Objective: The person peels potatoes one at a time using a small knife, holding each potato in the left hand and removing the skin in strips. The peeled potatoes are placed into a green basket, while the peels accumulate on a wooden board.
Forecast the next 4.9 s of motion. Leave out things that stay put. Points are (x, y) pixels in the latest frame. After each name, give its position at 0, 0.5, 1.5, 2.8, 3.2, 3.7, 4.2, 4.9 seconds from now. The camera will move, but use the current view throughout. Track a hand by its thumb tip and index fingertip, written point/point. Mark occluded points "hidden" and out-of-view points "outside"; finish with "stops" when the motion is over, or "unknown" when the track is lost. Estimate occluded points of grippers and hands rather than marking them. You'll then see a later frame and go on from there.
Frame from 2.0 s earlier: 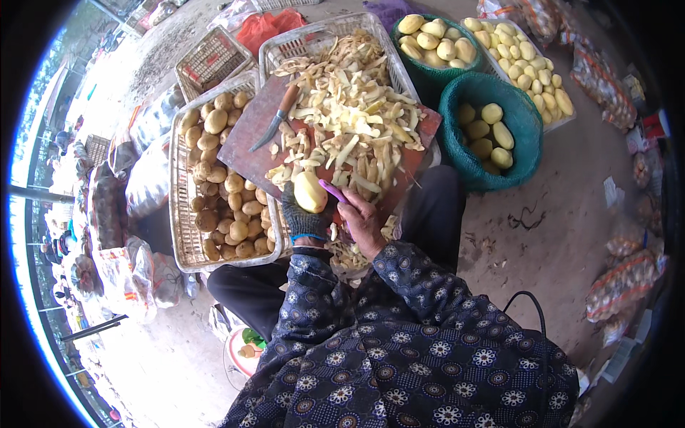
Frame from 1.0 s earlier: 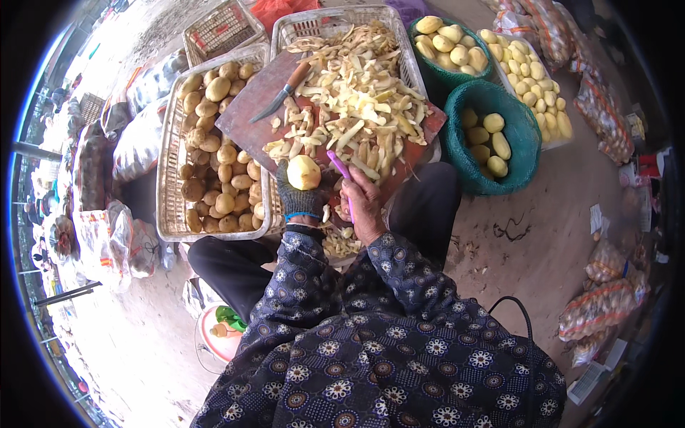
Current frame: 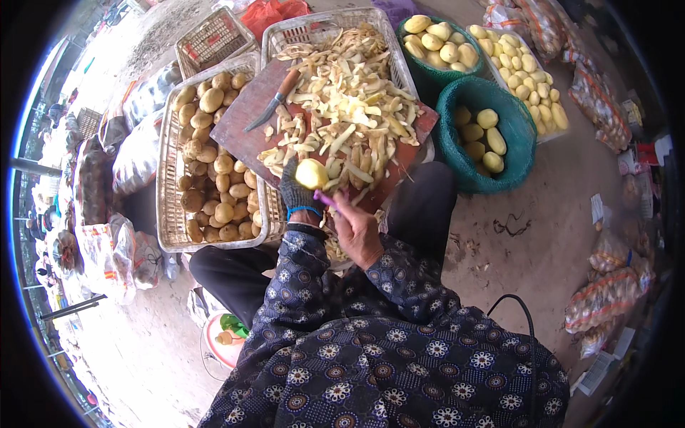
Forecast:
purple peeler: (327, 201) (353, 204) (340, 148) (344, 167) (323, 162) (328, 174) (322, 170) (337, 197)
left hand: (289, 160)/(300, 155) (293, 154)/(304, 152) (342, 188)/(320, 162) (302, 153)/(312, 149) (326, 173)/(306, 154) (323, 170)/(306, 160) (296, 165)/(308, 157) (302, 157)/(311, 157)
right hand: (340, 213)/(339, 192) (350, 222)/(346, 198) (335, 159)/(333, 146) (341, 179)/(347, 155) (318, 168)/(322, 151) (331, 185)/(332, 165) (329, 183)/(329, 164) (341, 213)/(336, 190)

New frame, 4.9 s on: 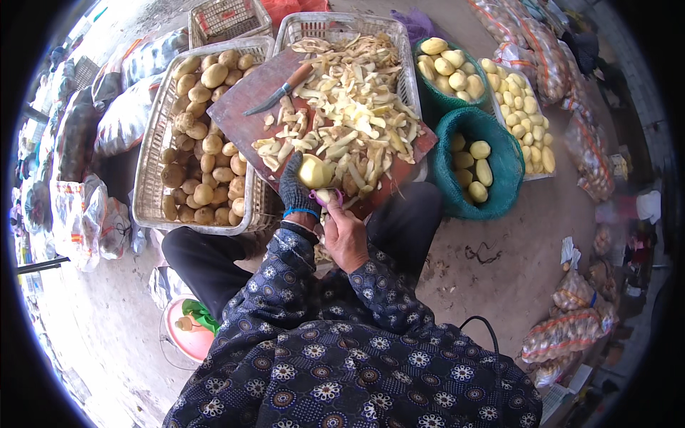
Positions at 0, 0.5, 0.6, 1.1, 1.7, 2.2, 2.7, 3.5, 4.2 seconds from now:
purple peeler: (326, 200) (326, 160) (320, 160) (315, 181) (320, 193) (317, 197) (332, 176) (333, 168) (318, 186)
large oval potato: (315, 171) (307, 176) (306, 184) (302, 179) (307, 174) (300, 178) (308, 177) (301, 174) (290, 177)
left hand: (296, 154)/(304, 154) (282, 159)/(298, 154) (281, 163)/(298, 156) (280, 159)/(297, 156) (285, 154)/(299, 153) (279, 156)/(299, 155) (286, 160)/(304, 160) (296, 164)/(299, 157) (272, 164)/(287, 161)
right hand: (328, 216)/(327, 193) (327, 166)/(332, 156) (322, 168)/(322, 161) (319, 190)/(322, 169) (320, 211)/(319, 188) (318, 210)/(322, 189) (328, 186)/(336, 168) (339, 177)/(336, 156) (319, 203)/(317, 181)

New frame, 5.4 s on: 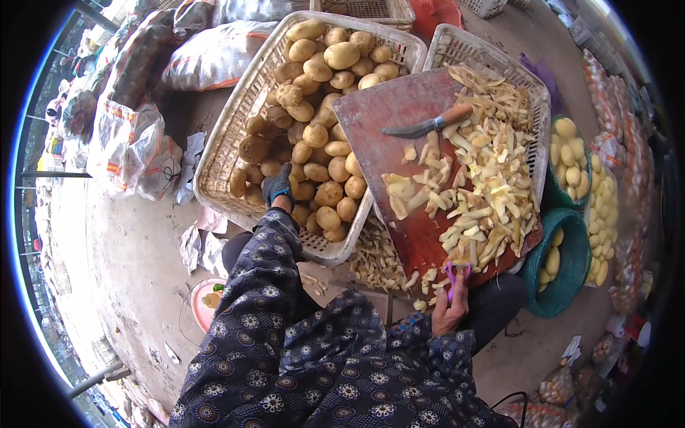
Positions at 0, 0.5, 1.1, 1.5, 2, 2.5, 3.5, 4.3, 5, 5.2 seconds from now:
purple peeler: (457, 276) (442, 271) (442, 269) (495, 158) (455, 223) (438, 270) (463, 239) (459, 236) (459, 250) (443, 233)
oval potato: hidden (355, 199) (423, 245) (409, 232) (445, 239) (443, 238) (431, 231) (424, 231) (422, 223) (431, 233)
pile of potato peels: (488, 171) (488, 171) (488, 171) (499, 164) (495, 159) stops
left hand: (288, 167)/(274, 181) (368, 197)/(352, 180) (408, 226)/(414, 211) (421, 245)/(419, 228) (438, 216)/(439, 202) (426, 200)/(431, 201) (434, 225)/(425, 201) (429, 226)/(415, 198) (400, 195)/(417, 196) (428, 216)/(435, 207)
right hand: (445, 291)/(461, 271) (433, 288)/(452, 264) (440, 280)/(452, 266) (489, 169)/(499, 151) (457, 236)/(462, 218) (436, 285)/(449, 266) (460, 258)/(465, 237) (456, 256)/(461, 234) (457, 263)/(463, 237) (444, 252)/(455, 227)

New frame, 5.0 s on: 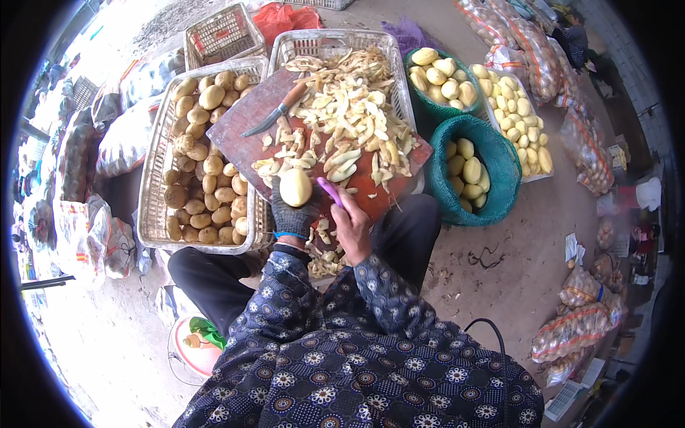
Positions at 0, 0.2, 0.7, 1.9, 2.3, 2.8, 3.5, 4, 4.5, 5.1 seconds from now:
purple peeler: (331, 192) (309, 185) (343, 168) (317, 208) (325, 192) (314, 214) (313, 193) (327, 192) (318, 211) (308, 186)
oval potato: (295, 187) (304, 191) (324, 199) (306, 188) (297, 192) (302, 190) (304, 201) (296, 197) (303, 196) (296, 199)
left hand: (279, 177)/(296, 173) (306, 182)/(312, 174) (307, 180)/(311, 179) (287, 178)/(299, 177) (280, 180)/(297, 176) (285, 176)/(295, 177) (288, 183)/(294, 181) (305, 194)/(296, 181) (285, 181)/(297, 181) (279, 182)/(291, 177)
right hand: (334, 203)/(330, 180) (318, 199)/(319, 176) (343, 181)/(346, 166) (324, 217)/(325, 195) (332, 204)/(330, 186) (322, 225)/(323, 203) (319, 205)/(321, 188) (330, 210)/(326, 195) (323, 225)/(325, 204) (316, 196)/(314, 180)

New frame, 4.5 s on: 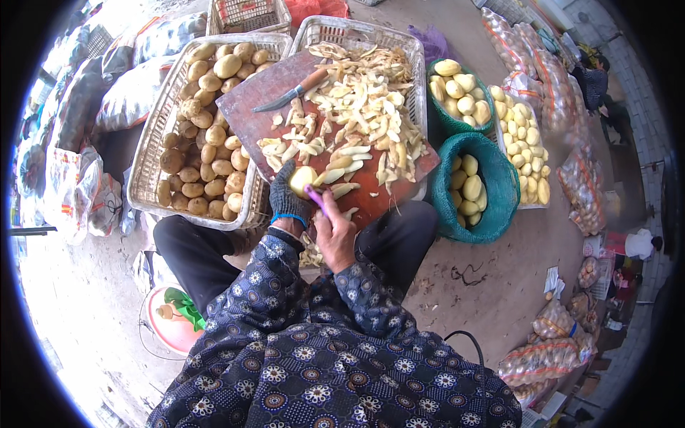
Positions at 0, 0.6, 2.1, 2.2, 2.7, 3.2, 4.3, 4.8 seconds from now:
purple peeler: (318, 199) (312, 172) (311, 211) (325, 192) (317, 177) (318, 176) (330, 192) (351, 176)
oval potato: (304, 181) (298, 183) (291, 178) (290, 179) (309, 184) (307, 183) (313, 196) (313, 185)
left hand: (289, 163)/(301, 165) (284, 163)/(296, 160) (286, 166)/(298, 165) (301, 173)/(306, 167) (296, 171)/(308, 162) (296, 163)/(302, 158) (303, 171)/(312, 173) (328, 190)/(318, 172)
right hand: (321, 214)/(326, 193) (319, 184)/(319, 167) (319, 223)/(319, 202) (328, 210)/(327, 188) (318, 193)/(326, 168) (321, 188)/(325, 171) (335, 204)/(338, 187) (348, 193)/(348, 175)

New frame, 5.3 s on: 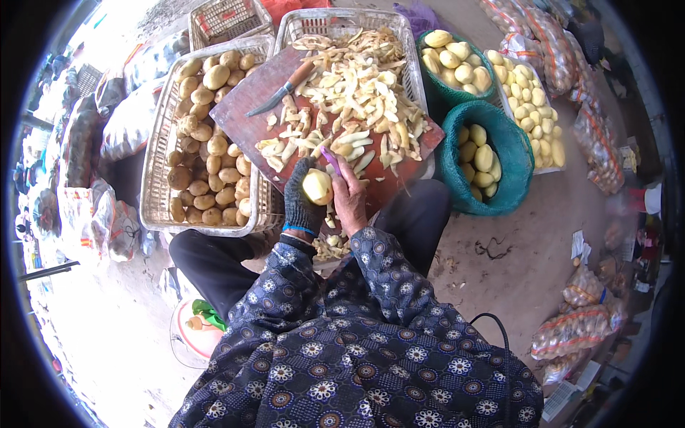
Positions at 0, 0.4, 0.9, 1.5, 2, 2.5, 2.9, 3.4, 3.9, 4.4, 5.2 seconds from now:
purple peeler: (332, 162) (330, 178) (328, 193) (321, 186) (350, 214) (336, 170) (338, 174) (337, 150) (322, 178) (335, 181) (315, 178)
oval potato: (318, 186) (310, 183) (308, 178) (310, 173) (316, 174) (317, 176) (322, 179) (313, 182) (309, 173) stops
left hand: (306, 166)/(311, 158) (295, 165)/(305, 162) (289, 162)/(302, 159) (297, 155)/(307, 152) (301, 153)/(308, 153) (293, 161)/(314, 162) (309, 166)/(311, 154) (299, 161)/(318, 161) (291, 155)/(309, 151) (294, 155)/(307, 149) (287, 154)/(298, 151)
right hand: (335, 174)/(332, 156) (334, 188)/(334, 170) (333, 207)/(333, 186) (324, 205)/(320, 181) (349, 227)/(343, 207) (337, 184)/(340, 165) (332, 167)/(325, 160) (330, 163)/(331, 144) (325, 188)/(327, 165) (336, 199)/(336, 177) (320, 191)/(319, 168)

